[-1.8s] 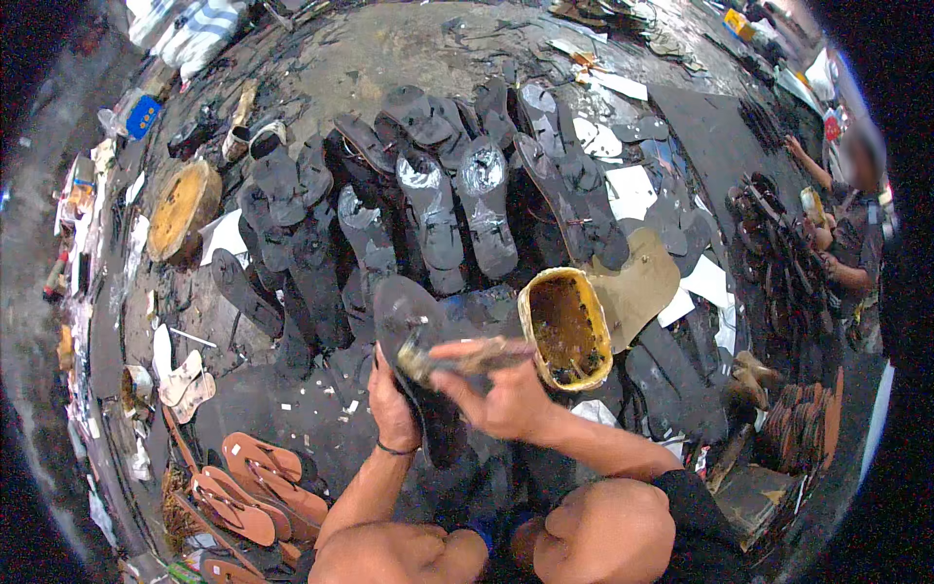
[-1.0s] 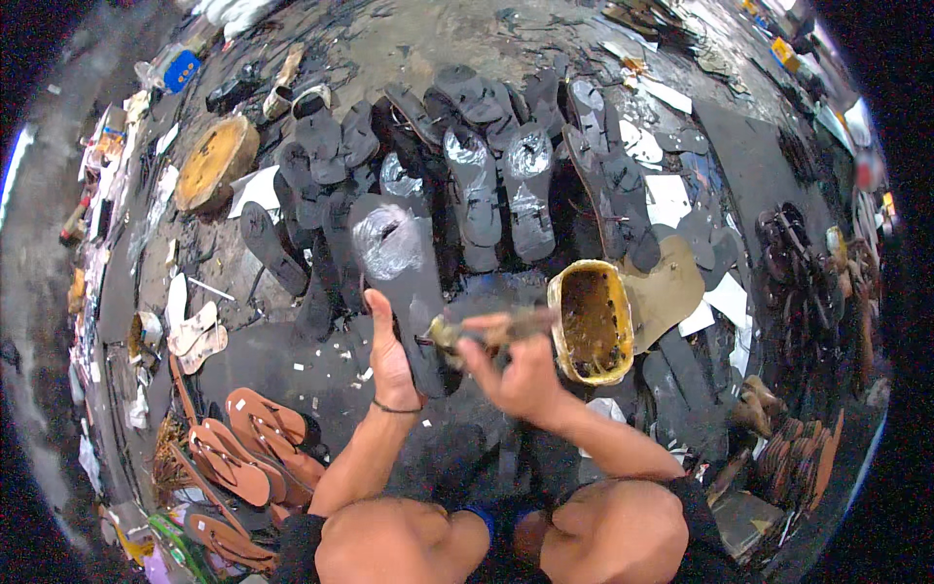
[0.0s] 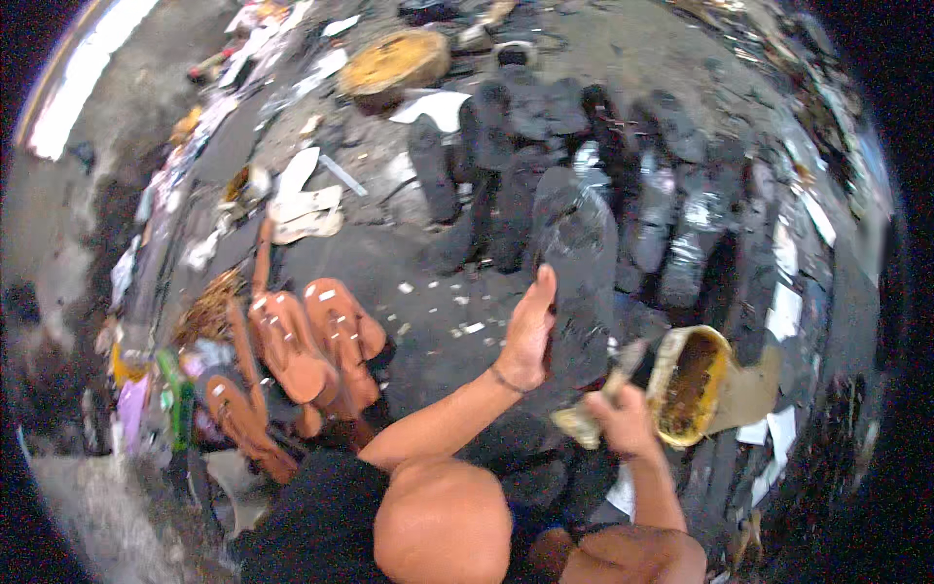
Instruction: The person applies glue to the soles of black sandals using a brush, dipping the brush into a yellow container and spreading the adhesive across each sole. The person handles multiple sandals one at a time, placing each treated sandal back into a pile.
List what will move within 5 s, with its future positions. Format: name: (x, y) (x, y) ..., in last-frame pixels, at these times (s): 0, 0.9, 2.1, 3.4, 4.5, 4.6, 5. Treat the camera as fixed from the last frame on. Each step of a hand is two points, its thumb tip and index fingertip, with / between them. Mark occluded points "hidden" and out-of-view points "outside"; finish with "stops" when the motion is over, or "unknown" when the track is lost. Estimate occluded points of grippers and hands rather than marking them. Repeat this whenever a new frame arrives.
glue brush: (601, 397) (712, 365) (640, 360) (663, 324) (691, 377) (710, 384) (698, 422)
black-soled brown sandal: (574, 270) (728, 158) stops
black-soled brown sandal: hidden hidden (570, 360) (578, 265) (440, 178) stops
black-soled brown sandal: hidden hidden (471, 337) (471, 337) (471, 337) (471, 337) (522, 381)
left hand: (542, 278)/(575, 284) (307, 378)/(290, 320) (570, 315)/(591, 314) (550, 250)/(596, 280) (423, 271)/(407, 252) (455, 360)/(439, 318) (483, 394)/(484, 372)
right hand: (590, 381)/(588, 370) (700, 364)/(709, 360) (636, 348)/(643, 332) (640, 324)/(642, 315) (665, 373)/(670, 366) (687, 377)/(696, 374) (692, 426)/(702, 426)

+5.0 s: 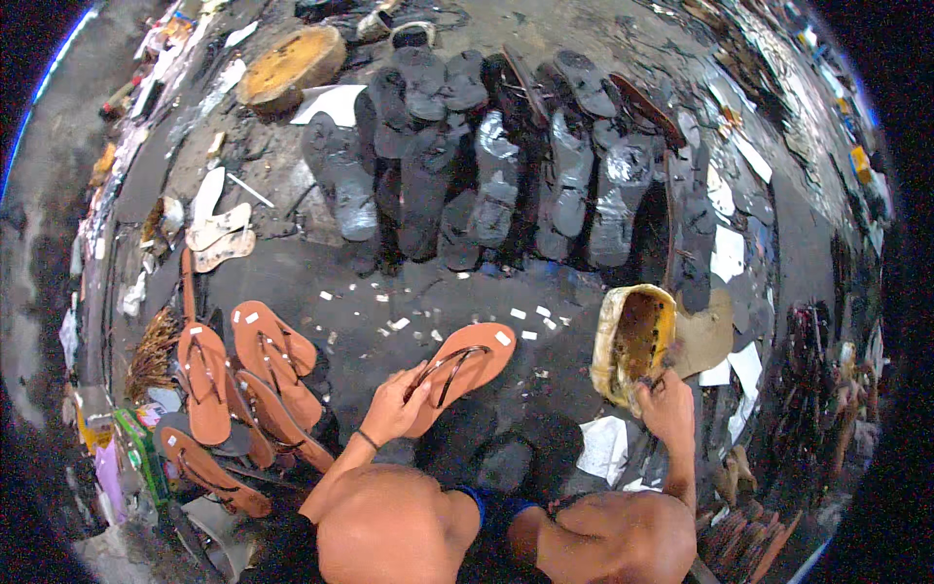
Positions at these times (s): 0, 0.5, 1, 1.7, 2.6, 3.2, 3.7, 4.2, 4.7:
glue brush: (655, 377) (641, 393) (646, 335) (619, 315) (571, 315) (584, 301) (579, 332) (667, 342) (675, 380)
black-soled brown sandal: (455, 374) (474, 372) (542, 359) (539, 362) (501, 267) (467, 253) (370, 134) (353, 113) (353, 113)
left hand: (425, 389)/(422, 367) (486, 404)/(480, 374) (538, 365)/(551, 342) (494, 298)/(520, 297) (459, 257)/(513, 273) (423, 248)/(484, 263) (342, 151)/(364, 137) (287, 401)/(246, 375) (299, 377)/(278, 359)
right hand: (649, 382)/(660, 380) (624, 403)/(627, 393) (612, 337)/(622, 319) (584, 321)/(593, 304) (541, 325)/(553, 320) (552, 308)/(557, 300) (553, 337)/(556, 324) (649, 343)/(661, 336) (655, 383)/(664, 378)

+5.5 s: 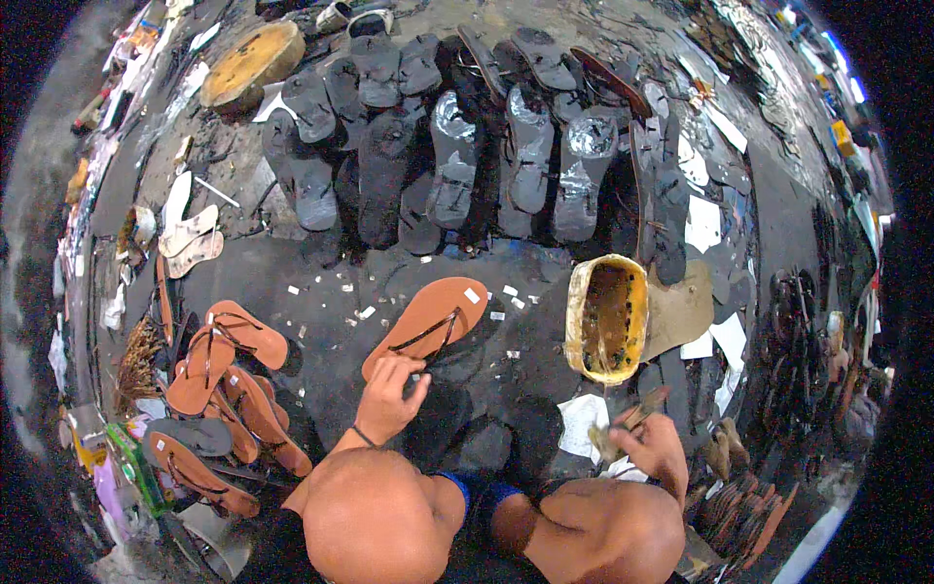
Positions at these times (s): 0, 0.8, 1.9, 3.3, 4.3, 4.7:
glue brush: (629, 420) (559, 298) (559, 284) (642, 324) (611, 382) (560, 301)
black-soled brown sandal: (425, 330) (482, 321) (442, 290) (444, 142) stops
black-soled brown sandal: (200, 369) (200, 369) (200, 369) (200, 369) (467, 342) (501, 337)
left hand: (426, 374)/(420, 347) (461, 273)/(490, 269) (391, 286)/(459, 296) (339, 324)/(301, 277) (498, 389)/(499, 332) (470, 276)/(505, 277)
right hand: (615, 436)/(622, 428) (528, 293)/(536, 275) (516, 305)/(522, 287) (610, 322)/(621, 312) (587, 392)/(587, 378) (535, 312)/(540, 292)

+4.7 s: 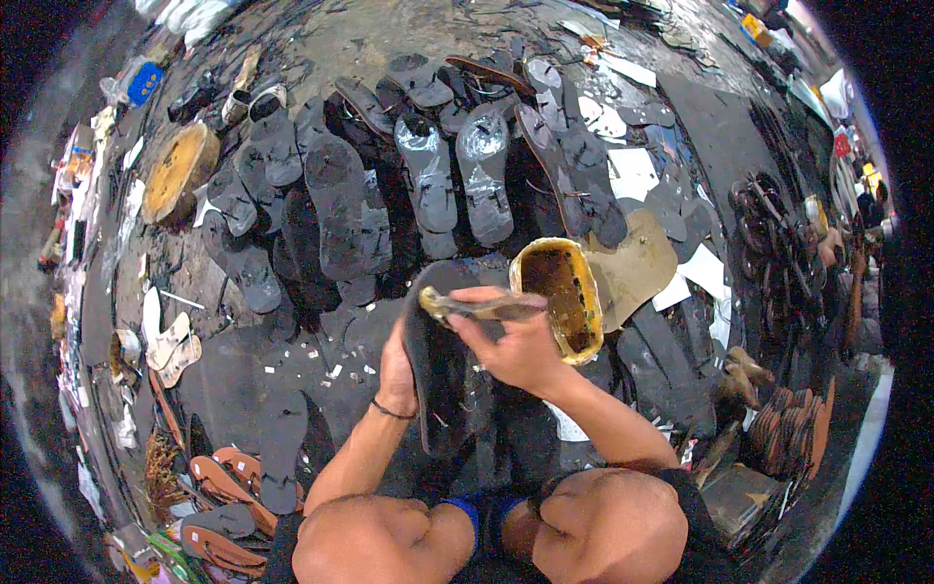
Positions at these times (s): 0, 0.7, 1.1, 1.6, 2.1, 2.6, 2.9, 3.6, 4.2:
glue brush: (482, 307) (471, 320) (495, 293) (472, 297) (486, 296) (543, 318) (559, 287) (584, 352) (556, 366)
black-soled brown sandal: (442, 358) (414, 343) (407, 412) (379, 301) (356, 304) (399, 178) stops
black-soled brown sandal: (282, 450) (282, 450) (282, 450) (282, 450) (282, 450) (282, 450) (282, 450) (381, 413) (423, 379)
left hand: (406, 310)/(440, 300) (372, 326)/(411, 318) (359, 407)/(416, 403) (328, 303)/(395, 300) (306, 307)/(371, 291) (318, 247)/(337, 232) (288, 448)/(266, 449) (388, 435)/(360, 407) (461, 422)/(469, 381)
right hand: (460, 326)/(460, 305) (445, 321)/(445, 310) (486, 300)/(474, 292) (432, 329)/(431, 318) (440, 323)/(445, 312) (523, 330)/(526, 316) (552, 295)/(564, 282) (582, 365)/(596, 356) (551, 367)/(540, 369)

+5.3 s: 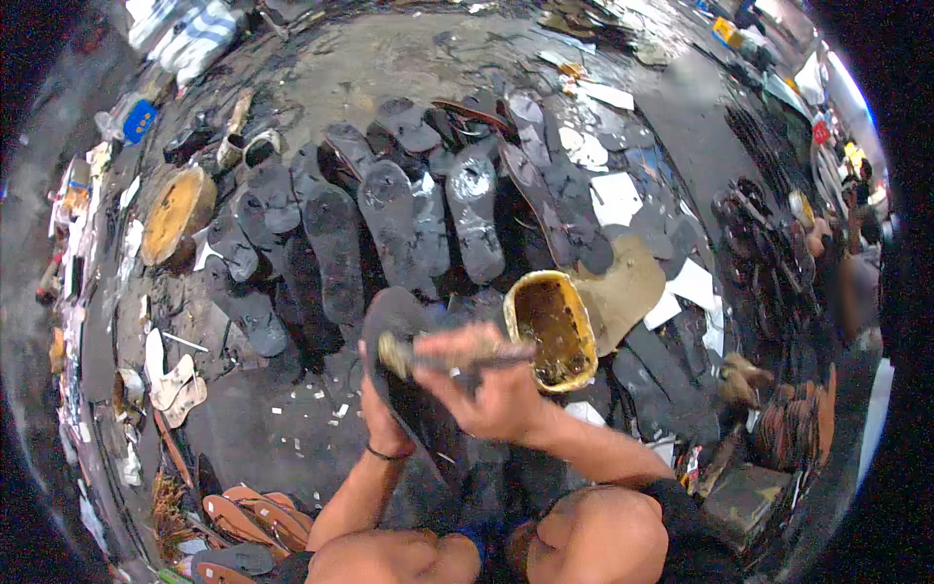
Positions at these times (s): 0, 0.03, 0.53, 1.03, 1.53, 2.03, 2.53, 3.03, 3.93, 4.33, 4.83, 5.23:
glue brush: (455, 355) (470, 320) (455, 323) (431, 345) (461, 314) (511, 331) (574, 310) (598, 366) (587, 363) (604, 375) (553, 361) (485, 313)
black-soled brown sandal: (414, 383) (424, 388) (399, 350) (379, 315) (364, 318) (274, 292) stops
black-soled brown sandal: hidden hidden hidden hidden hidden hidden hidden (258, 507) (432, 409) (395, 404) (417, 370) (433, 383)
left hand: (359, 353)/(398, 335) (358, 355)/(396, 337) (342, 349)/(383, 334) (334, 324)/(393, 313) (326, 333)/(373, 318) (252, 362)/(244, 353) (324, 514)/(316, 501) (252, 520)/(252, 510) (438, 433)/(418, 424) (391, 430)/(378, 424) (457, 387)/(438, 343) (393, 349)/(421, 339)
right hand: (431, 347)/(434, 325) (436, 344)/(439, 323) (446, 332)/(437, 321) (399, 368)/(397, 353) (428, 331)/(431, 317) (488, 348)/(490, 334) (561, 321)/(572, 317) (586, 383)/(600, 374) (574, 376)/(589, 364) (586, 386)/(600, 378) (533, 384)/(532, 369) (454, 328)/(460, 314)

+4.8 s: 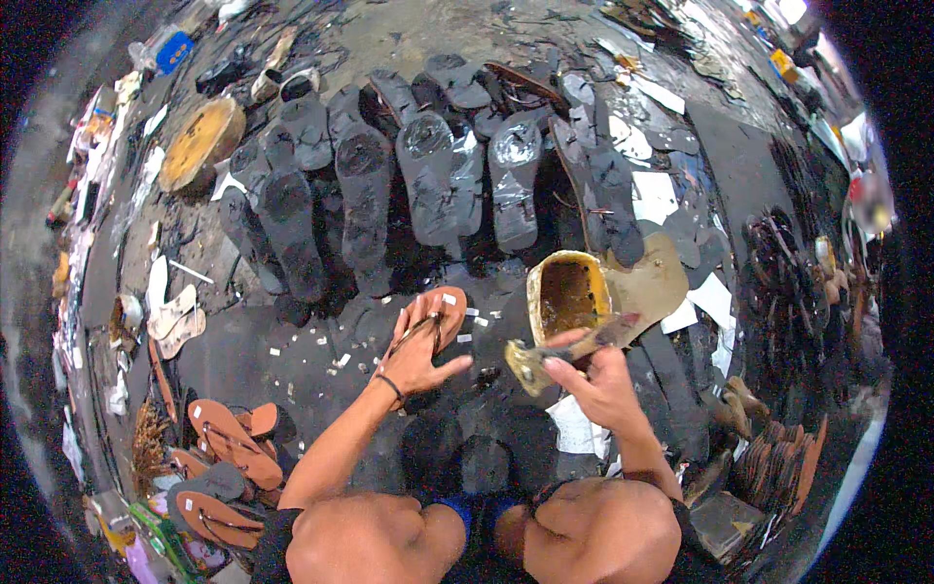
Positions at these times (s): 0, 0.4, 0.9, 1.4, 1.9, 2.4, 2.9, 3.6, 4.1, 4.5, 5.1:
glue brush: (572, 349) (515, 286) (524, 274) (518, 298) (469, 322) (426, 356) (604, 333) (626, 327) (615, 403) (489, 293) (481, 310)
black-soled brown sandal: (426, 336) (442, 351) (443, 345) (396, 374) (390, 287) (403, 283) (370, 91) (378, 95) stops
black-soled brown sandal: (233, 442) (233, 442) (233, 442) (233, 442) (233, 442) (233, 442) (233, 442) (221, 433) (402, 386) (429, 341) (435, 348)
left hand: (465, 359)/(453, 311) (408, 310)/(439, 303) (404, 309)/(428, 305) (355, 357)/(417, 354) (355, 290)/(427, 287) (366, 285)/(412, 289) (332, 118)/(345, 115) (236, 421)/(221, 425) (449, 401)/(438, 378) (392, 293)/(429, 291) (386, 321)/(413, 306)
right hand: (548, 369)/(549, 353) (480, 297)/(488, 283) (501, 288)/(506, 279) (496, 316)/(491, 301) (429, 355)/(424, 338) (409, 380)/(407, 362) (587, 338)/(586, 332) (605, 340)/(627, 326) (615, 417)/(629, 410) (469, 304)/(475, 284) (454, 315)/(456, 295)

